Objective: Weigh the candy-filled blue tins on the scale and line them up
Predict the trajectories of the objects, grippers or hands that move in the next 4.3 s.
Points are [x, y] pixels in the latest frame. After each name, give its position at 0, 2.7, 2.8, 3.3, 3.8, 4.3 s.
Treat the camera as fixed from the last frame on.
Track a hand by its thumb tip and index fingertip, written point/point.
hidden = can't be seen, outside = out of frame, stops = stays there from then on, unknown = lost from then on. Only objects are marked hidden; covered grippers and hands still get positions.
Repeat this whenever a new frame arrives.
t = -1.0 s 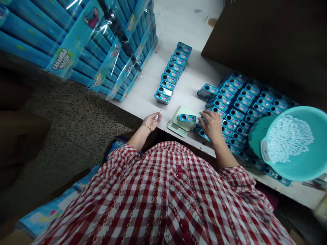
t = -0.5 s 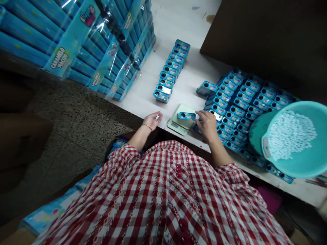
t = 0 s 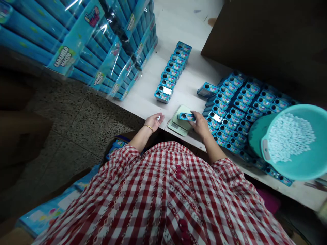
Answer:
blue candy tin: [186, 117] [187, 117] [187, 117] [187, 117] [186, 117] [164, 108]
few small white candies: [159, 118] [154, 118] [153, 118] [153, 120] stops
left hand: [160, 115]/[161, 113] [155, 114]/[157, 112] [155, 114]/[156, 112] [154, 120]/[155, 114] [151, 120]/[151, 115] [152, 119]/[152, 115]

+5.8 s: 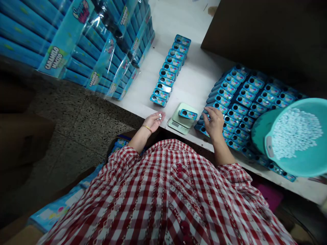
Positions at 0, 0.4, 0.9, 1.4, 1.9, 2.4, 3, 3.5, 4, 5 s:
left hand: [160, 117]/[161, 111] [161, 116]/[162, 110] [182, 115]/[185, 113] [182, 111]/[187, 111] [184, 113]/[187, 115] [171, 109]/[172, 109] [168, 121]/[168, 119] [181, 120]/[180, 120] [182, 120]/[183, 119] [160, 117]/[161, 116]
right hand: [204, 114]/[202, 108] [194, 117]/[196, 108] [192, 119]/[194, 110] [192, 121]/[195, 110] [194, 122]/[195, 113] [201, 124]/[199, 118] [201, 123]/[200, 119] [271, 139]/[273, 138] unknown

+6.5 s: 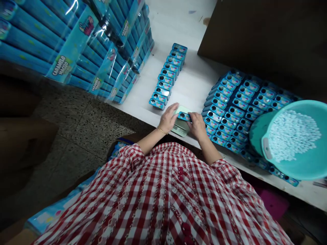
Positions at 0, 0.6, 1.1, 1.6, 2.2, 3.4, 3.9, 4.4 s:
blue candy tin: [184, 116] [152, 109] stops
blue candy tin: hidden hidden [198, 133] [185, 117] stops
small handful of white candies: hidden hidden hidden hidden hidden [283, 139] [221, 132] [170, 127]
left hand: [177, 114]/[178, 106] [156, 115]/[154, 112] [170, 123]/[169, 121] [167, 123]/[166, 121] [162, 121]/[161, 119] [184, 123]/[185, 122] [193, 123]/[197, 125] [175, 121]/[178, 121]
right hand: [187, 122]/[187, 113] [175, 123]/[175, 118] [202, 137]/[198, 135] [188, 121]/[187, 115] [195, 123]/[196, 114] [282, 131]/[286, 134] [188, 133]/[183, 131] [185, 119]/[180, 118]

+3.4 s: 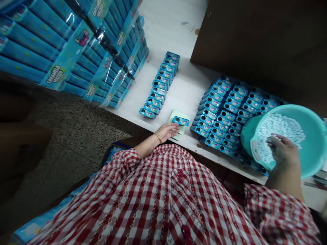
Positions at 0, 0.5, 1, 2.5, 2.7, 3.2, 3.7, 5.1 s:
small handful of white candies: [271, 141] [213, 135] [165, 131] [154, 133] [154, 132] [152, 132] [156, 132] [150, 131]
left hand: [178, 127]/[178, 126] [186, 127]/[189, 129] [169, 125]/[171, 125] [157, 127]/[159, 126] [157, 127]/[160, 125] [155, 126]/[157, 125] [159, 126]/[161, 125] [152, 125]/[154, 123]
right hand: [269, 133]/[273, 136] [181, 137]/[177, 135] [178, 123]/[174, 122] [181, 120]/[176, 118] [182, 121]/[177, 117] [187, 119]/[184, 117] [180, 122]/[177, 119] [179, 128]/[181, 114]

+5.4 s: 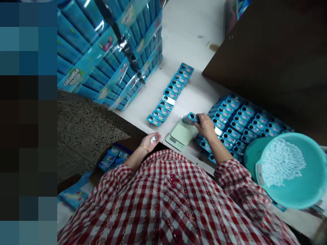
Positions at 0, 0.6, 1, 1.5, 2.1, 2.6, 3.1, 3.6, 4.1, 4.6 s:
blue candy tin: [191, 119] [199, 76] stops
blue candy tin: hidden [205, 143] [202, 142] [185, 135] [187, 138] [187, 138] [187, 137] [181, 139] [186, 134] [186, 135]
small handful of white candies: [153, 140] [148, 142] [158, 140] [156, 145] [157, 141] [165, 149] [163, 141] [168, 137] [162, 137] [158, 138]
left hand: [156, 134]/[158, 133] [150, 137]/[152, 135] [161, 136]/[163, 134] [159, 139]/[161, 138] [158, 138]/[160, 136] [166, 144]/[169, 144] [163, 136]/[166, 136] [168, 130]/[173, 130] [164, 132]/[165, 132] [159, 135]/[160, 132]
right hand: [194, 120]/[195, 115] [219, 97]/[217, 91] [202, 148]/[202, 147] [185, 139]/[184, 136] [200, 140]/[198, 137] [171, 154]/[169, 151] [188, 140]/[190, 132] [185, 144]/[182, 135] [187, 138]/[190, 131] [202, 136]/[207, 128]

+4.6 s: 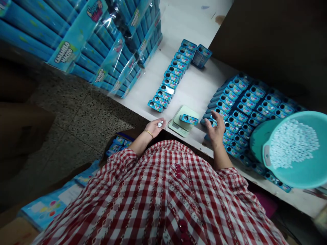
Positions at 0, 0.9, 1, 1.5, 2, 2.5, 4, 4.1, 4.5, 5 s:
blue candy tin: [189, 120] [198, 74] [196, 67] [198, 64] stops
blue candy tin: hidden hidden hidden [210, 124] [186, 123] [189, 123] [186, 121] [189, 120] [190, 122] [193, 122]
small handful of white candies: [160, 124] [154, 125] [152, 127] [158, 126] [162, 130] [160, 128] hidden hidden [177, 119] [179, 120]
left hand: [161, 121]/[162, 118] [154, 122]/[154, 120] [152, 124]/[152, 120] [159, 124]/[160, 121] [163, 127]/[165, 125] [161, 124]/[163, 123] [180, 115]/[185, 115] unknown
right hand: [205, 120]/[211, 111] [200, 80]/[201, 74] [200, 71]/[201, 64] [210, 127]/[210, 123] [190, 126]/[188, 125] [198, 127]/[202, 119] [184, 129]/[177, 124] [188, 127]/[181, 121] [194, 126]/[190, 117] [194, 127]/[191, 119]

